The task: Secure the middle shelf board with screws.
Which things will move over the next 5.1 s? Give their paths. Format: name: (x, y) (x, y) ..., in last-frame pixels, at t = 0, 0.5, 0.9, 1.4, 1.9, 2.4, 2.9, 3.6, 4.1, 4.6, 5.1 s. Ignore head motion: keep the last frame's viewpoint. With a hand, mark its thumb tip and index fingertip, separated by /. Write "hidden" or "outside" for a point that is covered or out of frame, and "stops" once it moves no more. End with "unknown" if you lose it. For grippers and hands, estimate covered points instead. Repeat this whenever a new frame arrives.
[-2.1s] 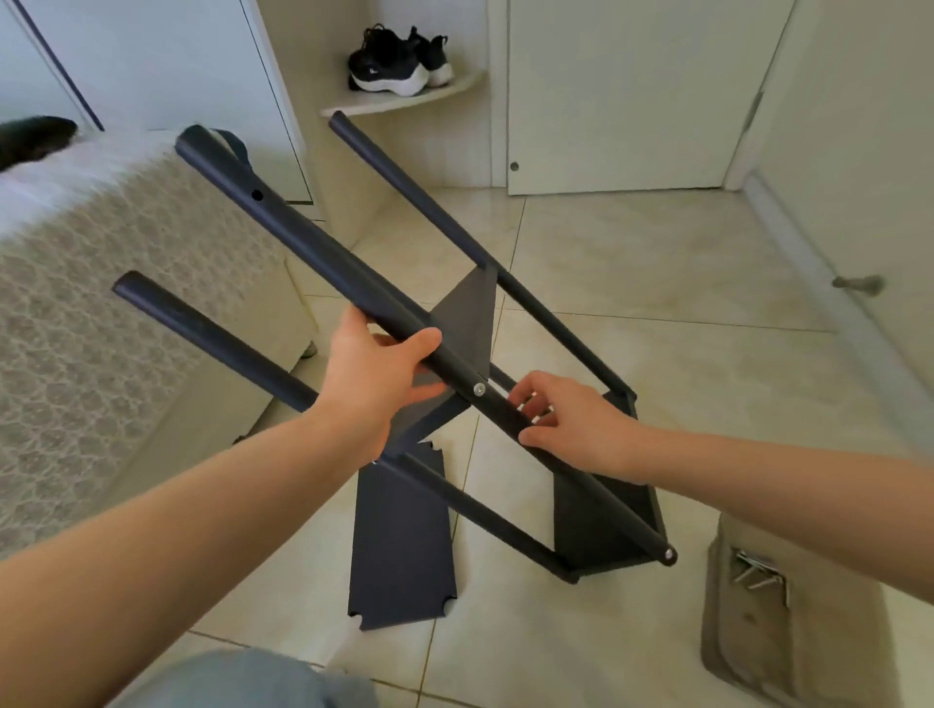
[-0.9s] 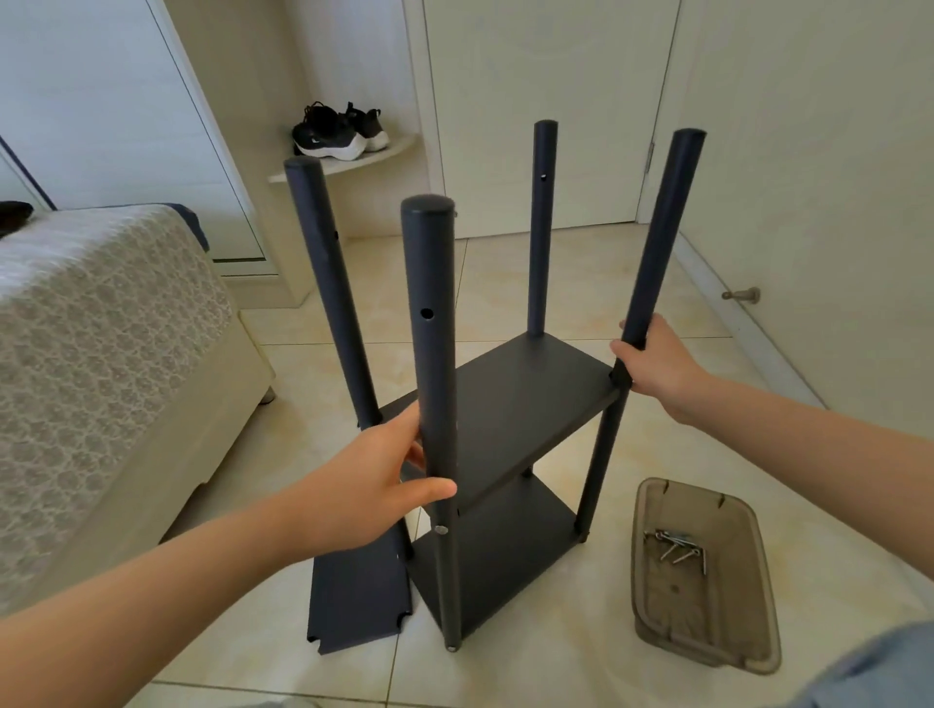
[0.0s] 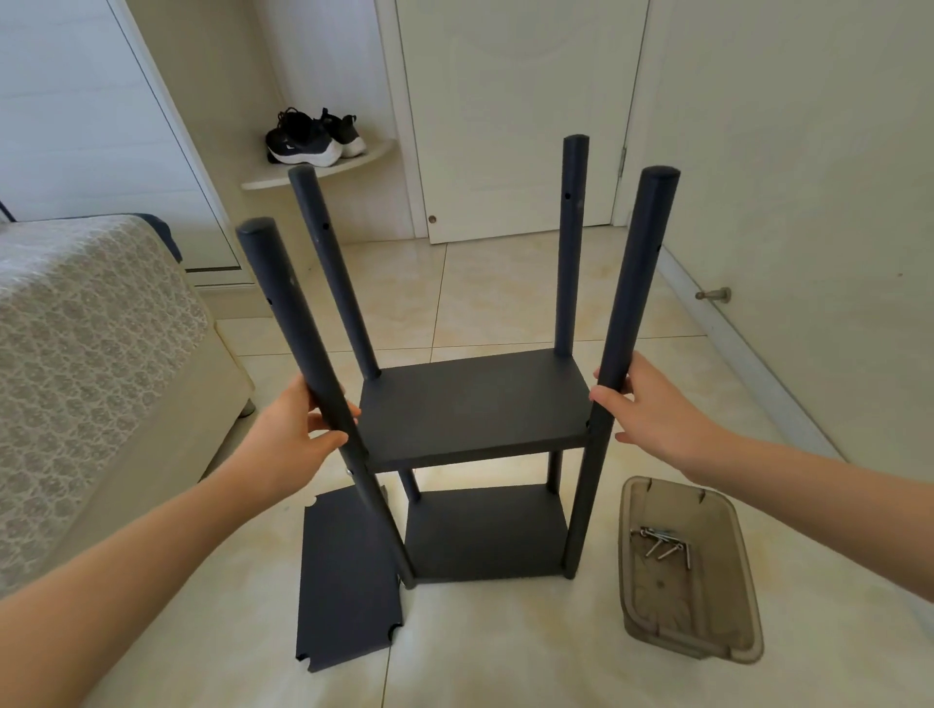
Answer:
black metal shelf rack: (474, 409) (463, 417) (467, 418) (473, 413) (481, 410) (477, 420) (473, 422) (474, 424) (495, 422) (495, 420) (484, 419)
left hand: (341, 433)/(340, 398) (336, 468)/(321, 466) (509, 496)/(499, 519) (568, 459)/(584, 477) (582, 457)/(606, 476) (586, 469)/(594, 486) (585, 469)/(595, 486) (582, 468)/(587, 478) (583, 466)/(597, 476) (582, 465)/(596, 473) (582, 466)/(593, 484)
right hand: (593, 384)/(597, 366) (580, 413)/(577, 401) (578, 419)/(575, 412) (578, 424)/(576, 417) (592, 442)/(584, 440) (599, 428)/(587, 423) (597, 427)/(595, 414) (690, 510)/(687, 505) (669, 553)/(654, 538) (672, 566)/(658, 554) (647, 525)/(644, 519)

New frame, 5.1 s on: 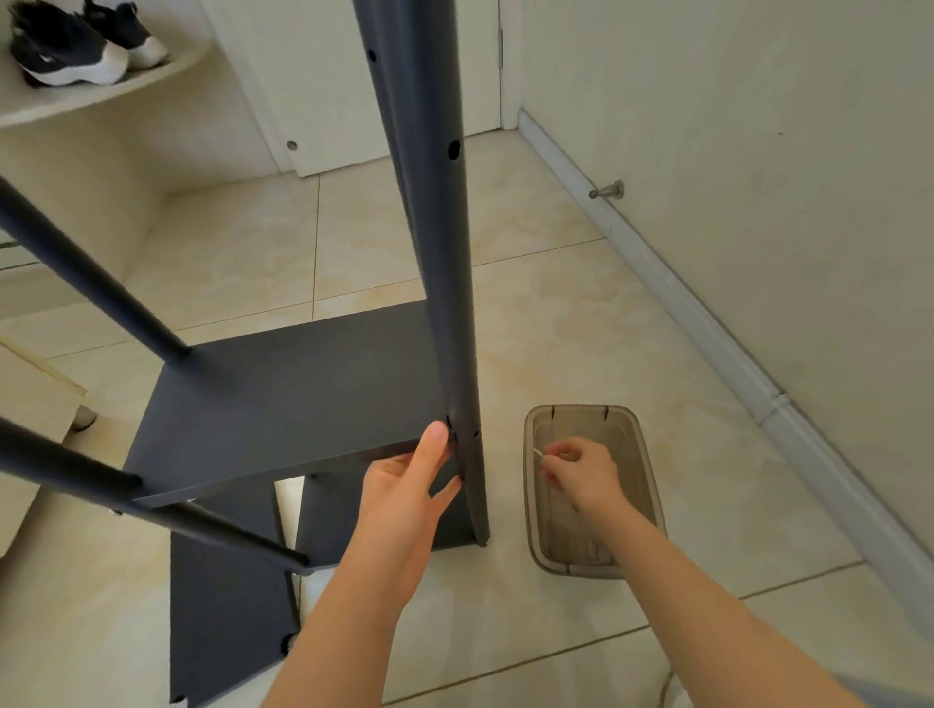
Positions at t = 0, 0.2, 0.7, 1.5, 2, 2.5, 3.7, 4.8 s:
silver screw: (540, 453) (521, 426) (491, 450) (479, 445) stops
right hand: (551, 459)/(547, 452) (542, 434)/(536, 423) (521, 460)/(507, 446) (493, 442)/(481, 435) (488, 437)/(485, 430) (490, 439)/(489, 433) (488, 438)/(487, 430) (479, 430)/(479, 429)

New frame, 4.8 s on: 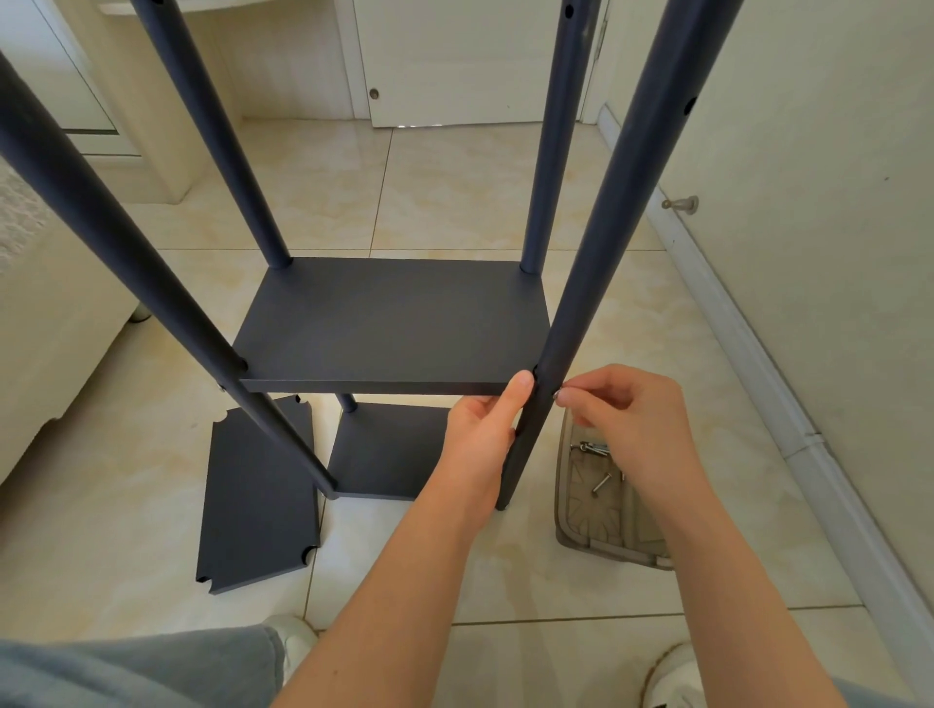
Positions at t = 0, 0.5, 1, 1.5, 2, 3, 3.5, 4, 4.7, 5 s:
black metal shelf rack: (394, 324) (393, 319) (400, 319) (396, 319) (399, 320) (434, 320) (445, 319) (421, 322) (394, 316) (369, 296)
left hand: (524, 374)/(537, 397) (513, 381)/(512, 428) (552, 377)/(531, 348) (553, 376)/(536, 340) (564, 383)/(530, 337) (548, 377)/(525, 350) (553, 375)/(528, 348) (553, 377)/(534, 354) (550, 365)/(524, 348) (538, 338)/(508, 324)
right hand: (560, 387)/(560, 386) (550, 383)/(521, 342) (555, 372)/(530, 344) (530, 318)/(511, 332) (553, 337)/(531, 340) (577, 462)/(571, 440) (579, 465)/(572, 465) (600, 474)/(591, 474) (560, 377)/(545, 382) (534, 338)/(526, 349)

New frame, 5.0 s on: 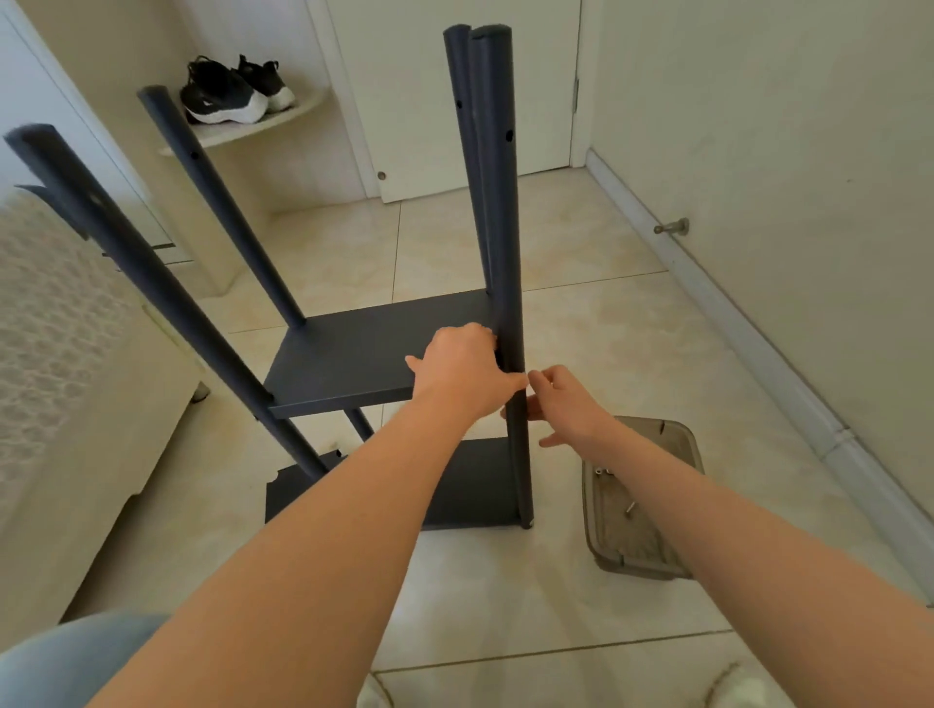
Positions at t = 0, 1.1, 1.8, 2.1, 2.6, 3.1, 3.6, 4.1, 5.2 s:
black metal shelf rack: (384, 353) (293, 350) (237, 465) (239, 490) (234, 503) (229, 499) (235, 491) (231, 483) (222, 483)
silver screw: hidden hidden (238, 454) (242, 490) (238, 511) (231, 510) (236, 512) (237, 517) (227, 528)
left hand: (530, 369)/(505, 361) (338, 319)/(321, 293) (240, 461)/(228, 430) (241, 496)/(231, 468) (240, 513)/(248, 528) (238, 503)/(210, 466) (240, 506)/(255, 449) (241, 514)/(254, 458) (234, 525)/(245, 468)
right hand: (529, 370)/(525, 380) (391, 297)/(394, 314) (307, 389)/(309, 400) (297, 420)/(302, 429) (297, 439)/(301, 452) (292, 445)/(300, 457) (288, 450)/(307, 461) (264, 472)/(264, 476) (242, 508)/(236, 515)

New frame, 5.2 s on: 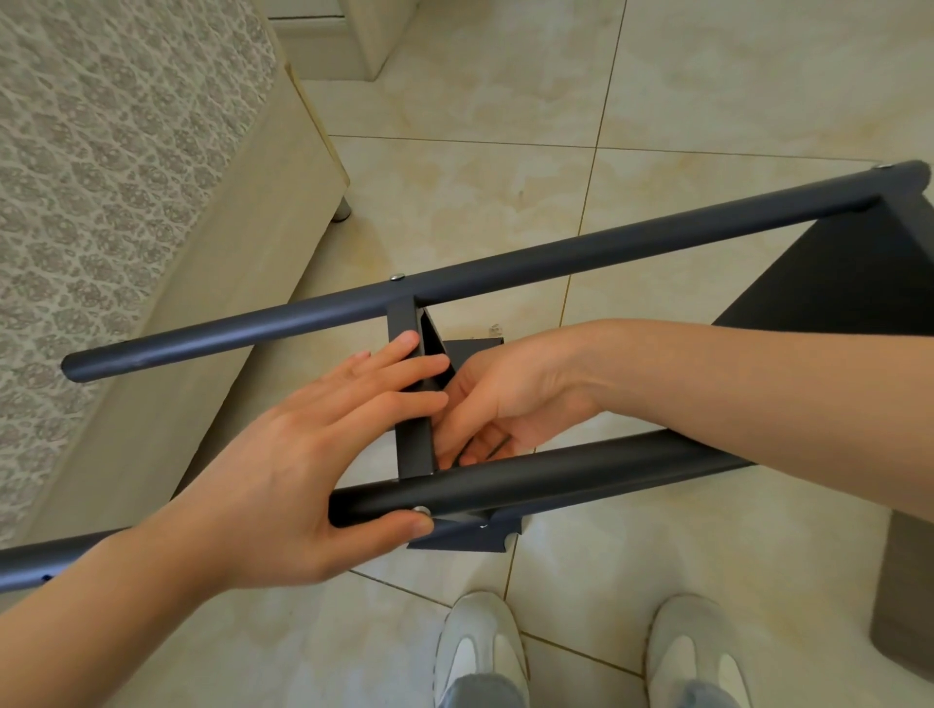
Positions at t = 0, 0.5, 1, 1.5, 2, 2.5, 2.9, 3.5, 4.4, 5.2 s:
right hand: (431, 454)/(421, 461) (435, 457)/(428, 471) (433, 463)/(430, 476) (434, 462)/(429, 481) (434, 460)/(428, 476) (434, 458)/(430, 474) (434, 456)/(432, 474) (432, 460)/(430, 478) (434, 453)/(436, 469) (432, 442)/(439, 462)

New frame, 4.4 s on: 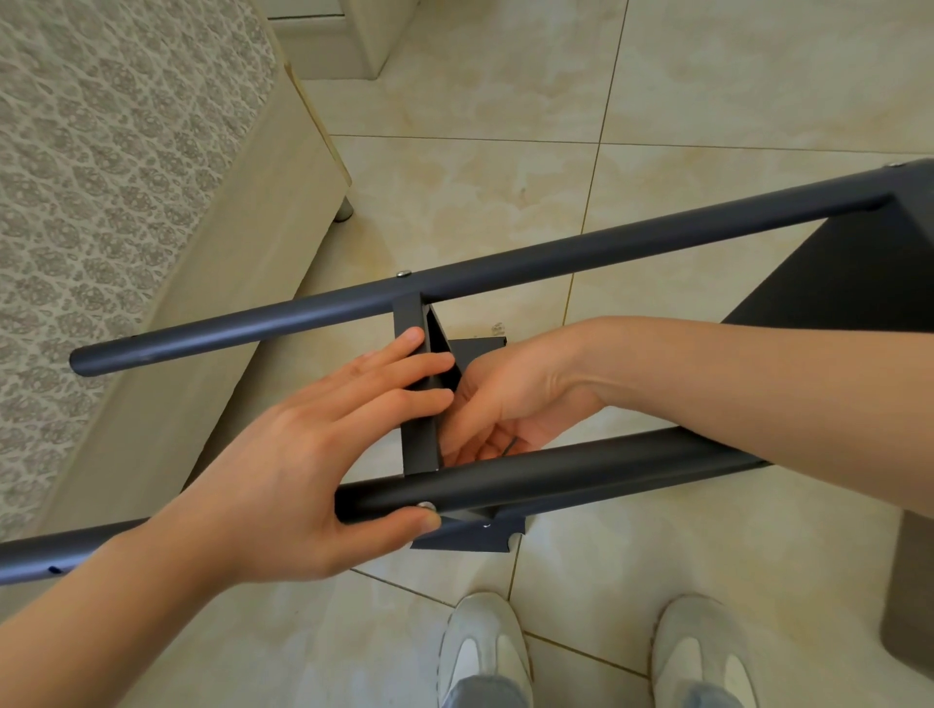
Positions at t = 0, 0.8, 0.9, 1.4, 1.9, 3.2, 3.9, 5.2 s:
black metal shelf rack: (420, 422) (422, 419) (423, 419) (423, 419) (427, 418) (427, 417) (433, 417) (450, 439)
silver screw: (426, 507) (428, 504) (429, 504) (430, 503) (432, 500) (433, 500) (438, 500) (455, 485)
left hand: (439, 507)/(451, 398) (440, 506)/(452, 397) (440, 503)/(452, 395) (442, 501)/(456, 395) (445, 501)/(458, 392) (446, 502)/(456, 393) (448, 502)/(461, 394) (464, 501)/(477, 378)
right hand: (434, 455)/(436, 471) (433, 444)/(439, 464) (437, 448)/(433, 465) (439, 455)/(442, 472) (442, 453)/(441, 470) (442, 450)/(448, 470) (450, 451)/(443, 465) (496, 461)/(473, 443)

